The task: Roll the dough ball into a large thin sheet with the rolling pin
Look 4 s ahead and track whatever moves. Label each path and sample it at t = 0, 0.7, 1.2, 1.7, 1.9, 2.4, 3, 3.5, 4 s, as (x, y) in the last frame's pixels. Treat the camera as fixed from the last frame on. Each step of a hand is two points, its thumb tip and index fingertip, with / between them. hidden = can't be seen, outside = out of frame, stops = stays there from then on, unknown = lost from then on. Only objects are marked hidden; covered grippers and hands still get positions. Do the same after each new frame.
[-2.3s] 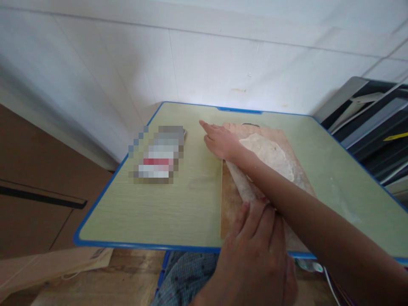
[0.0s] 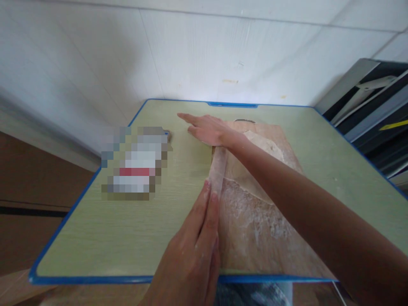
floured wooden rolling pin: (217, 170) (248, 179) (245, 174) (228, 170) (221, 170) (235, 177) (247, 175) (229, 173) (217, 174)
left hand: (208, 236)/(223, 194) (226, 257)/(254, 216) (226, 239)/(248, 201) (223, 238)/(248, 201) (218, 238)/(241, 198) (235, 246)/(253, 212) (243, 249)/(263, 215) (226, 235)/(248, 202) (217, 235)/(236, 200)
right hand: (190, 128)/(178, 114) (247, 142)/(234, 132) (239, 133)/(229, 124) (200, 125)/(193, 113) (191, 123)/(183, 109) (214, 131)/(208, 122) (234, 133)/(226, 126) (196, 128)/(194, 118) (175, 128)/(178, 119)

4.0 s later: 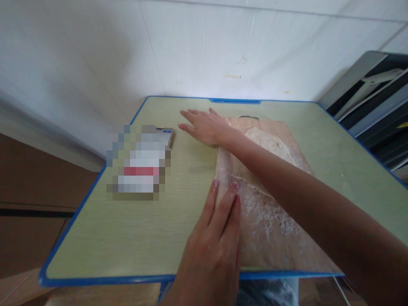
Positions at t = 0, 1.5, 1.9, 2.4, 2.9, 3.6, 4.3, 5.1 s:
floured wooden rolling pin: (224, 171) (241, 166) (230, 163) (226, 163) (252, 153) (232, 143) (225, 137) (222, 131)
left hand: (227, 232)/(246, 197) (235, 208)/(244, 178) (224, 201)/(230, 173) (219, 195)/(220, 171) (230, 173)/(232, 159) (228, 157)/(214, 153) (226, 143)/(204, 149) (226, 132)/(201, 146)
right hand: (179, 125)/(180, 116) (230, 118)/(221, 113) (214, 111)/(208, 106) (212, 112)/(208, 109) (272, 131)/(259, 130) (244, 118)/(237, 111) (238, 109)/(232, 109) (233, 107)/(227, 106)

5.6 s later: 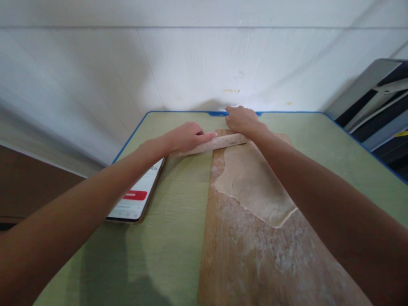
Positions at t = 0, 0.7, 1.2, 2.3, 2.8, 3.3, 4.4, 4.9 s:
floured wooden rolling pin: (212, 144) (225, 151) (227, 160) (222, 144) (222, 141) (223, 144) (268, 160) (265, 152)
left hand: (216, 136)/(196, 149) (223, 162)/(203, 160) (229, 172)/(212, 164) (216, 140)/(205, 144) (220, 129)/(201, 151) (224, 139)/(204, 152) (273, 148)/(255, 138) (283, 127)/(261, 133)
right hand: (230, 117)/(228, 116) (242, 132)/(237, 129) (246, 141)/(238, 132) unknown

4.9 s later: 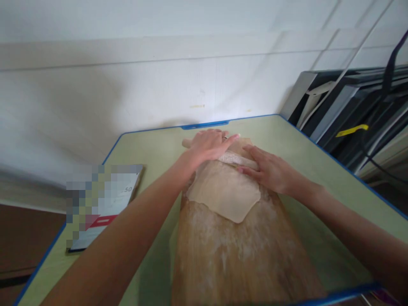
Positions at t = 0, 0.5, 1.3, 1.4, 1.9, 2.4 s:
floured wooden rolling pin: (231, 158) (231, 151) (235, 147) (235, 147) (239, 145) (243, 145)
left hand: (239, 136)/(228, 141) (240, 126)/(228, 136) (242, 109)/(234, 124) (242, 108)/(235, 123) (247, 105)/(239, 117) (254, 107)/(243, 116)
right hand: (238, 168)/(239, 149) (237, 161)/(237, 146) (240, 158)/(237, 144) (241, 158)/(238, 144) (244, 155)/(233, 140) (246, 154)/(237, 143)

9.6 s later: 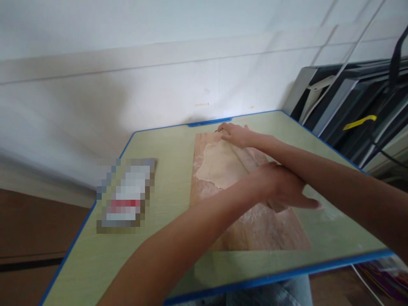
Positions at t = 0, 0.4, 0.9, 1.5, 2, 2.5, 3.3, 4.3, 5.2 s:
floured wooden rolling pin: (249, 162) (252, 161) (255, 160) (255, 153) (230, 150) (231, 148) (228, 151) (229, 157) (231, 161)
left hand: (323, 207)/(308, 176) (319, 202)/(316, 183) (299, 182)/(302, 185) (252, 183)/(272, 170) (211, 155)/(199, 156) (219, 142)/(209, 148) (213, 144)/(207, 154) (210, 147)/(200, 155) (213, 162)/(207, 160)
right hand: (221, 135)/(216, 132) (229, 134)/(224, 133) (243, 133)/(234, 133) (258, 131)/(251, 128) (253, 138)/(252, 143) (248, 138)/(253, 145) (242, 138)/(247, 145) (249, 147)/(256, 159) (250, 157)/(253, 162)

